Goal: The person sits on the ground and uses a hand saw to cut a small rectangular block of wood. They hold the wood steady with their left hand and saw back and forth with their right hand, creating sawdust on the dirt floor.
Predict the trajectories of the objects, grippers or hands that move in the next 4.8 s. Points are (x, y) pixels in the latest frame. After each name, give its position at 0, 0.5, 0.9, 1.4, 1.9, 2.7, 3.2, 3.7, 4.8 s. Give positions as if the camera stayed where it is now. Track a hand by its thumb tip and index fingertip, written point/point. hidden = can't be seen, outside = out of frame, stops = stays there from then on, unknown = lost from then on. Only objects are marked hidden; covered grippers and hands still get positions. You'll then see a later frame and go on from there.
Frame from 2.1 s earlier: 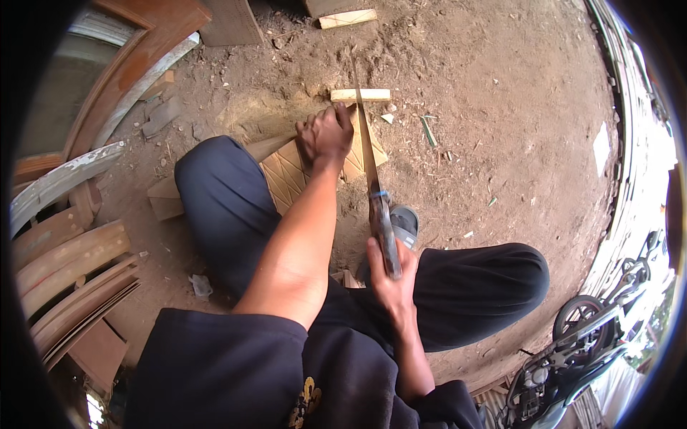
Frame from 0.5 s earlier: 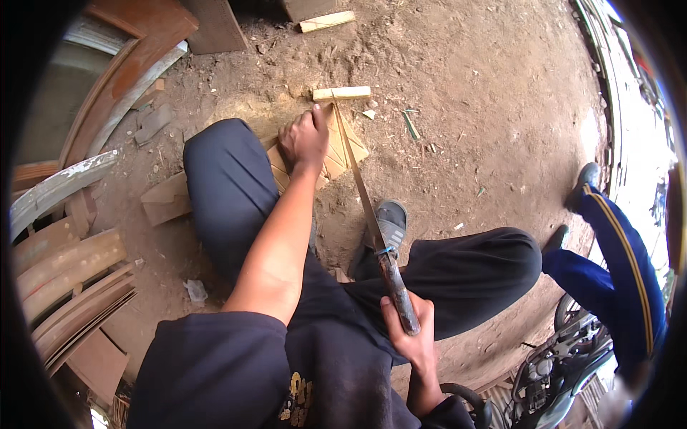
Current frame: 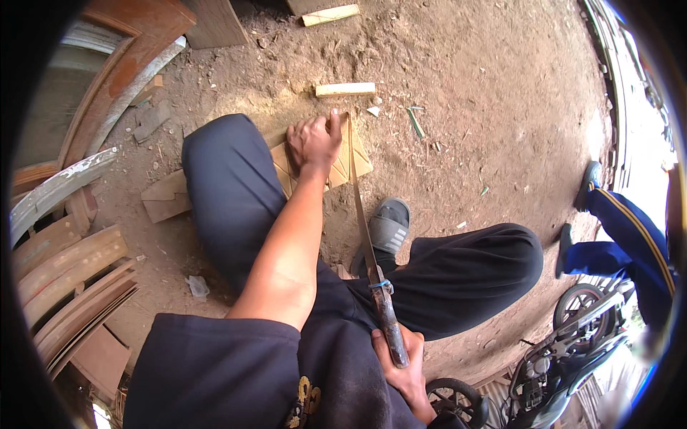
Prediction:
hand saw: (369, 255) (368, 231) (367, 237) (417, 225) (390, 227) (371, 200) (380, 230) stops
small pale wood offcut: (345, 89) (345, 89) (345, 89) (345, 89) (328, 87) (260, 71) stops
right hand: (375, 331)/(380, 343) (368, 303)/(373, 313) (368, 303)/(376, 317) (410, 298)/(410, 316) (401, 295)/(407, 310) (377, 272)/(382, 286) (378, 302)/(382, 313) (375, 312)/(379, 319) (380, 299)/(387, 311)

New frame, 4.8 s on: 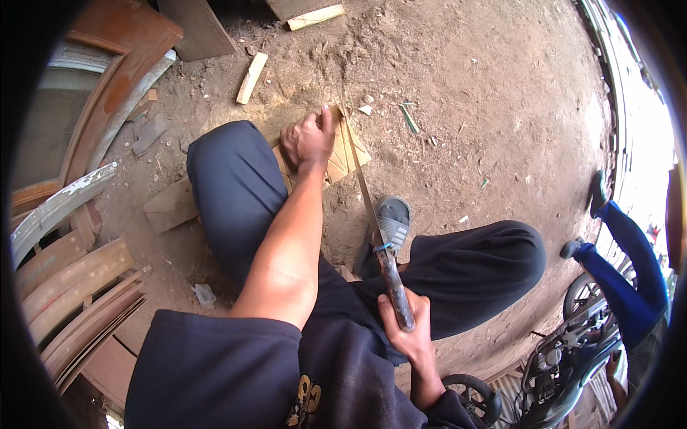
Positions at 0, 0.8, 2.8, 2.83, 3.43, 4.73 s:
hand saw: (377, 231) (365, 220) (371, 211) (366, 212) (381, 240) (341, 256)
grooved wooden board: (306, 159) (306, 154) (292, 162) (289, 164) (266, 165) (268, 162)
left hand: (327, 106)/(322, 124) (330, 103)/(321, 124) (336, 177)/(317, 119) (330, 176)/(315, 119) (310, 175)/(312, 133) (303, 163)/(273, 135)
right hand: (380, 298)/(388, 310) (371, 286)/(376, 295) (369, 272)/(372, 281) (367, 272)/(371, 281) (386, 303)/(390, 311) (354, 308)/(363, 314)

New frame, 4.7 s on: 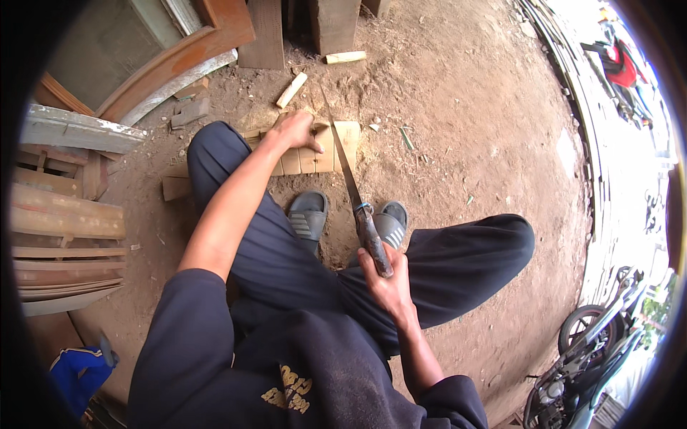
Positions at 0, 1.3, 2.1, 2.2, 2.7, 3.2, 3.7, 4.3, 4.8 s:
hand saw: (355, 193) (345, 202) (341, 205) (329, 202) (333, 202) (330, 223) (365, 231) (360, 203) (355, 209)
grooved wooden board: (293, 150) (286, 142) (286, 143) (281, 142) (286, 141) (288, 143) (286, 135) stops
left hand: (322, 154)/(301, 131) (320, 144)/(300, 127) (304, 149)/(285, 122) (301, 147)/(286, 120) (300, 148)/(285, 123) (303, 147)/(285, 127) (299, 141)/(283, 117) (305, 137)/(297, 117) (323, 139)/(309, 125)
right hand: (362, 250)/(369, 263) (343, 261)/(348, 268) (346, 264)/(351, 272) (341, 261)/(347, 270) (341, 266)/(347, 274) (334, 278)/(339, 285) (367, 303)/(373, 312) (365, 268)/(369, 275) (358, 272)/(364, 279)

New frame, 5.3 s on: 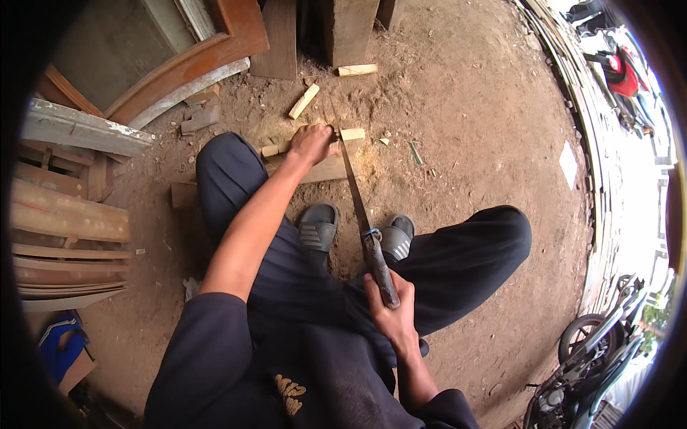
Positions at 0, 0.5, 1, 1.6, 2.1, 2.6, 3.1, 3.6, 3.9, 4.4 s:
hand saw: (365, 222) (367, 227) (373, 232) (356, 203) (358, 216) (365, 215) (349, 179) (353, 186) (356, 185) (355, 192)
grooved wooden board: (299, 145) (304, 157) (303, 156) (300, 150) (300, 147) (294, 148) (287, 145) (288, 152) (286, 155) (290, 158)
left hand: (337, 154)/(320, 142) (334, 159)/(324, 146) (333, 161)/(318, 152) (333, 159)/(317, 143) (330, 154)/(312, 142) (333, 152)/(315, 127) (323, 131)/(312, 113) (324, 125)/(315, 121) (326, 127)/(319, 126) (325, 127)/(317, 129)
right hand: (368, 279)/(371, 285) (370, 286)/(372, 292) (376, 290)/(380, 297) (358, 258)/(362, 266) (360, 269)/(363, 279) (366, 266)/(369, 273) (349, 221)/(352, 227) (350, 231)/(354, 244) (358, 233)/(362, 247) (358, 243)/(362, 257)

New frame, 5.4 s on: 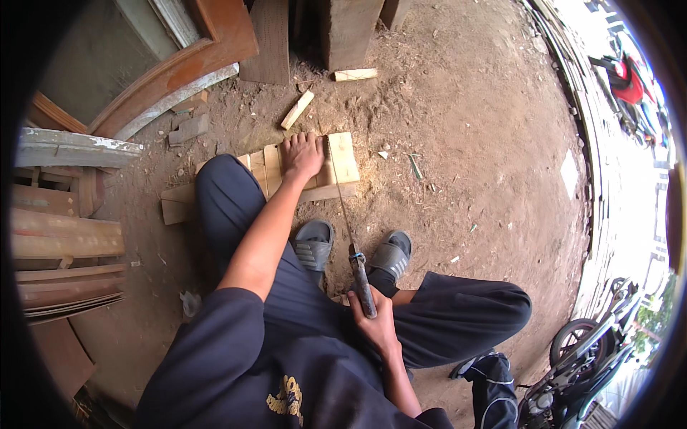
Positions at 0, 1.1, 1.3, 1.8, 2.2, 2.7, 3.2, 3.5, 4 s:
grooved wooden board: (282, 167) (294, 221) (294, 221) (294, 221) (294, 221) (294, 221) (286, 167) stops

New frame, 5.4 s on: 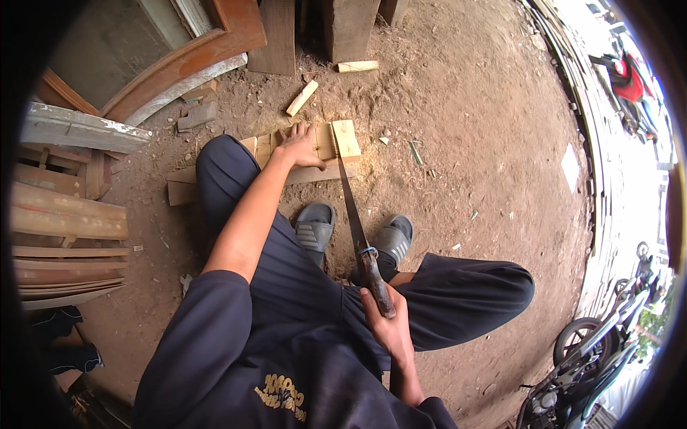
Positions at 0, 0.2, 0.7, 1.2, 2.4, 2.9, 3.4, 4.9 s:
hand saw: (361, 234) (358, 219) (355, 215) (360, 238) (365, 245) (366, 242) (363, 239) (375, 239)
grooved wooden board: (288, 148) (287, 146) (288, 150) (288, 151) (297, 164) stops
left hand: (322, 172)/(311, 122) (324, 173)/(311, 121) (325, 175)/(312, 123) (326, 176)/(314, 124) (334, 191)/(323, 135) (323, 196)/(335, 143) (330, 199)/(336, 143) (330, 192)/(334, 137)
right hand: (363, 287)/(367, 295) (360, 275)/(365, 286) (357, 270)/(362, 282) (361, 289)/(364, 297) (364, 299)/(368, 311) (364, 294)/(368, 306) (363, 291)/(368, 301) (379, 295)/(381, 305)

